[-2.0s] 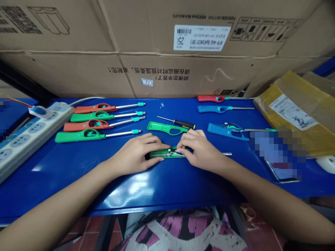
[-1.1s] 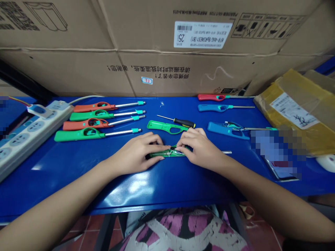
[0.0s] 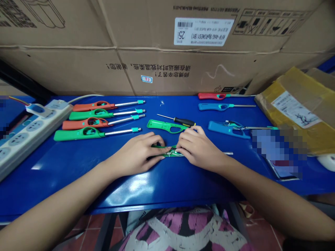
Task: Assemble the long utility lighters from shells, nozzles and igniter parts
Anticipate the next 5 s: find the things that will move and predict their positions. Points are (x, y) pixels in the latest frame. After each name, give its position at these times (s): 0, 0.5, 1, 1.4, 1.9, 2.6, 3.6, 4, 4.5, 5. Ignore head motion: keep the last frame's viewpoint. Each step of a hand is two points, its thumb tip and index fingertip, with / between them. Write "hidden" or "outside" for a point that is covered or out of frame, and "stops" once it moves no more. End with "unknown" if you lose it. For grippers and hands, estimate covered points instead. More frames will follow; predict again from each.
small teal trigger piece: hidden (194, 137) (190, 137) (181, 141) (187, 133) (175, 145) (176, 148) (176, 150) (181, 146) (179, 147)
left hand: (163, 157)/(172, 153) (163, 156)/(172, 150) (162, 151)/(171, 145) (163, 138)/(165, 135) (156, 153)/(163, 146) (171, 148)/(171, 148) (169, 147)/(169, 152) (172, 153)/(171, 155) (173, 151)/(174, 149) (171, 152)/(175, 148)
right hand: (177, 148)/(180, 151) (191, 139)/(191, 132) (190, 141)/(188, 136) (180, 141)/(180, 138) (184, 134)/(186, 133) (177, 147)/(177, 142) (175, 151)/(171, 150) (175, 147)/(173, 152) (184, 150)/(177, 144) (181, 151)/(175, 146)

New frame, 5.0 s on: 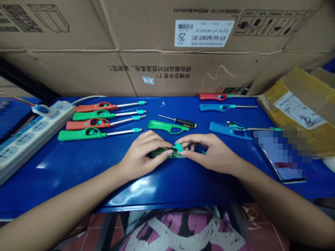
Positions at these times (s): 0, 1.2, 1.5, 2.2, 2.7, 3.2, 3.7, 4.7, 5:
left hand: (172, 153)/(175, 149) (170, 158)/(179, 151) (170, 158)/(180, 151) (171, 158)/(180, 151) (171, 158)/(179, 152) (171, 156)/(178, 151) (168, 155)/(176, 141) (168, 153)/(178, 144) (167, 153)/(177, 144)
right hand: (181, 152)/(176, 147) (184, 152)/(180, 151) (183, 152)/(180, 149) (183, 146)/(181, 148) (183, 151)/(180, 148) (181, 150)/(178, 149) (180, 149)/(179, 147) (180, 149)/(184, 144) (183, 152)/(184, 149)

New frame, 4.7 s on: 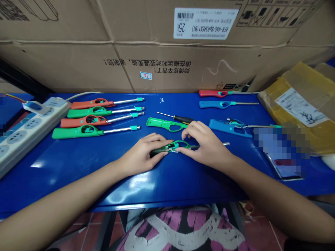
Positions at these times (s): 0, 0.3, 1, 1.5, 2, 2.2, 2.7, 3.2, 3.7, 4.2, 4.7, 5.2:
left hand: (167, 152)/(177, 142) (166, 151)/(176, 142) (166, 150)/(176, 139) (169, 153)/(176, 147) (175, 149)/(174, 148) (175, 148)/(175, 146) (175, 148)/(175, 149) (175, 146)/(176, 146) (173, 145)/(177, 141) (173, 146)/(177, 142) (168, 145)/(173, 143) (158, 146)/(164, 144)
right hand: (179, 147)/(183, 142) (182, 150)/(183, 147) (181, 149)/(179, 141) (185, 148)/(185, 145) (184, 147)/(184, 149) (183, 148)/(183, 149) (183, 146)/(183, 149) (186, 145)/(181, 148) (185, 145)/(181, 148) (182, 146)/(183, 148) stops

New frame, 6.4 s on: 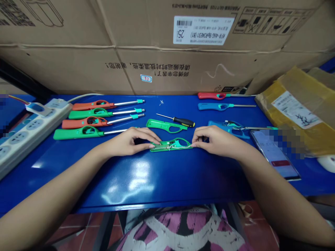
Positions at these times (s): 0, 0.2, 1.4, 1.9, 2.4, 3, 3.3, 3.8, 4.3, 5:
green lighter shell cover: (165, 125) (165, 125) (170, 135) (168, 141) (168, 145) (169, 147) (169, 148) (169, 149) (168, 147) (169, 145)
left hand: (154, 147)/(163, 146) (154, 145)/(163, 144) (152, 138)/(162, 133) (157, 147)/(166, 138) (157, 153)/(163, 144) (159, 155)/(164, 146) (159, 156)/(164, 147) (158, 155)/(164, 148) (158, 152)/(163, 145) (157, 151)/(164, 144)
right hand: (192, 144)/(195, 147) (193, 143)/(194, 146) (186, 138)/(186, 137) (186, 145)/(187, 142) (187, 150)/(190, 148) (188, 152)/(191, 151) (188, 153)/(192, 152) (188, 153)/(193, 152) (187, 152)/(192, 153) (187, 150)/(192, 149)

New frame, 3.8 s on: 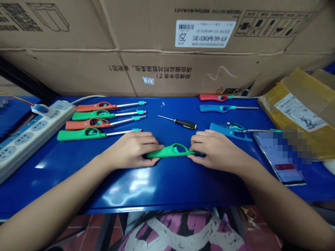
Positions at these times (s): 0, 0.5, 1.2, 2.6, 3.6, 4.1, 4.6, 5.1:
green lighter body with metal nozzle: (172, 154) (171, 152) (172, 151) (173, 152) (171, 150) (171, 157) (172, 147) (172, 152)
green lighter shell cover: (171, 151) (170, 149) (170, 147) (171, 148) (170, 148) (170, 154) (171, 144) (171, 149)
left hand: (159, 157)/(165, 150) (159, 154)/(165, 147) (158, 153)/(165, 146) (162, 155)/(166, 147) (163, 155)/(168, 150) (170, 160)/(174, 154) (168, 138)/(170, 148) (169, 156)/(176, 148)
right hand: (190, 155)/(194, 154) (188, 154)/(194, 155) (189, 152)/(193, 152) (190, 151)/(194, 151) (186, 149)/(187, 147) (175, 157)/(175, 153) (177, 155)/(174, 138) (179, 155)/(176, 148)

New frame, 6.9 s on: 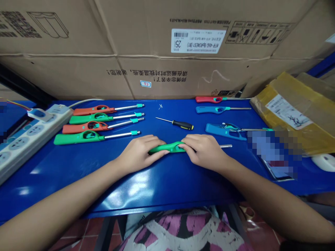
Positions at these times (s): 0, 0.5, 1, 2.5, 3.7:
green lighter shell cover: (170, 146) (169, 150) (169, 153) (173, 153) (173, 154)
right hand: (180, 146)/(182, 148) (179, 152)/(179, 152) (179, 152)/(176, 152) (183, 137)/(181, 126) (183, 119)/(183, 117)

